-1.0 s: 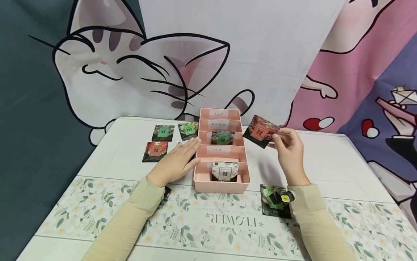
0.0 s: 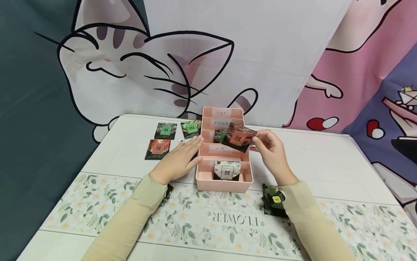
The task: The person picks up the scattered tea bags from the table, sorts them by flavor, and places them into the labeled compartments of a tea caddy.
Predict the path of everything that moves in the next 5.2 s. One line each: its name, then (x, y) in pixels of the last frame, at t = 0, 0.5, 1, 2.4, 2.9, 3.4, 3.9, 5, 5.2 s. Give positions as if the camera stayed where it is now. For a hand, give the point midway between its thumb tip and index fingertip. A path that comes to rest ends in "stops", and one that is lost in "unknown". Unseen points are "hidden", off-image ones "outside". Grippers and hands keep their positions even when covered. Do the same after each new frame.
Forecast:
red tea bag: (238, 138) (232, 140) (230, 145) (232, 151) stops
light green tea bag: (275, 202) (275, 202) (275, 202) (275, 202) (275, 202) (275, 202) (275, 202) (269, 184) (267, 178)
right hand: (254, 138) (245, 138) (243, 137) (249, 142) (259, 155) (267, 176) (275, 188) (272, 173) (273, 166)

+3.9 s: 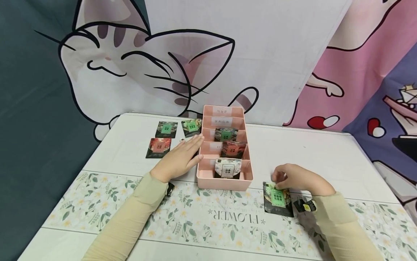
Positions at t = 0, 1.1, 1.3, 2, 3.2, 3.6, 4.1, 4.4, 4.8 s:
light green tea bag: (278, 199) (269, 183) (267, 177) (261, 163) (259, 153) (260, 144) (261, 133) (260, 128) (259, 118)
right hand: (275, 187) (273, 172) (273, 165) (272, 155) (266, 141) (269, 133) (271, 122) (271, 118) (271, 107)

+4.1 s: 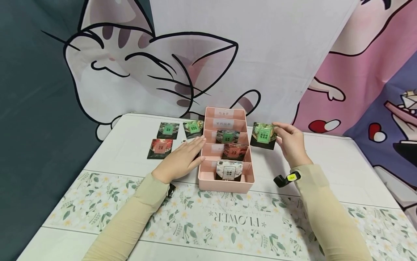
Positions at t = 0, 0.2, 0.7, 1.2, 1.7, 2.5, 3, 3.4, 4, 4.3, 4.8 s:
light green tea bag: (263, 136) (262, 130) (261, 120) (251, 109) (243, 104) (229, 108) (228, 112) (231, 116) stops
right hand: (273, 125) (273, 120) (273, 109) (264, 103) (255, 99) (239, 100) (238, 106) (240, 107) (245, 106) (246, 108) (247, 121)

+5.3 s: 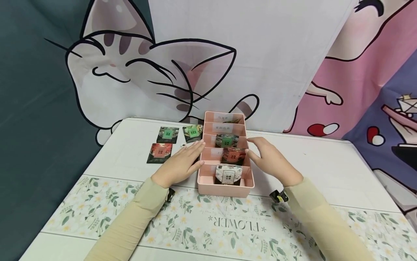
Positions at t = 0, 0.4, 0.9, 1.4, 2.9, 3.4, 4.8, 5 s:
white tea bag: (184, 146) (184, 146) (184, 146) (184, 146) (192, 153) (192, 152) (191, 148) (190, 146)
left hand: (204, 154) (204, 154) (204, 152) (190, 139) (181, 145) (181, 146) (178, 139) (177, 138)
right hand: (247, 144) (247, 151) (244, 156) (244, 156) unknown

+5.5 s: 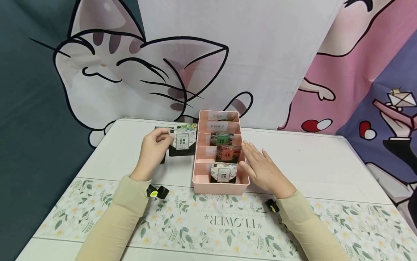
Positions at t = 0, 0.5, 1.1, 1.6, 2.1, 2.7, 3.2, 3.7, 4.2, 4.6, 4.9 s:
white tea bag: (182, 142) (189, 141) (207, 152) (219, 163) (222, 170) (224, 172) stops
left hand: (171, 133) (176, 131) (196, 143) (209, 155) (212, 159) (214, 163) (214, 166) (213, 164) (200, 151) (175, 135) (159, 133)

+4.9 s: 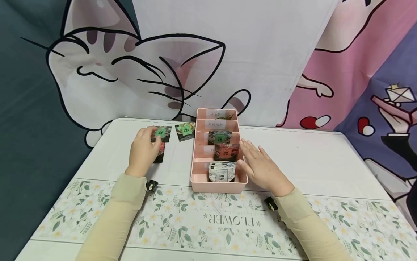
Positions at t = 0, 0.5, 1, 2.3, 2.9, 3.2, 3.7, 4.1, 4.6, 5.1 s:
red tea bag: (160, 153) (160, 153) (156, 152) (155, 152) (161, 149) (166, 146) (173, 141) (178, 139) (182, 137) (187, 135)
left hand: (156, 133) (145, 139) (147, 146) (143, 144) (150, 143) (153, 141) (156, 136) (159, 135) (164, 135) (169, 134)

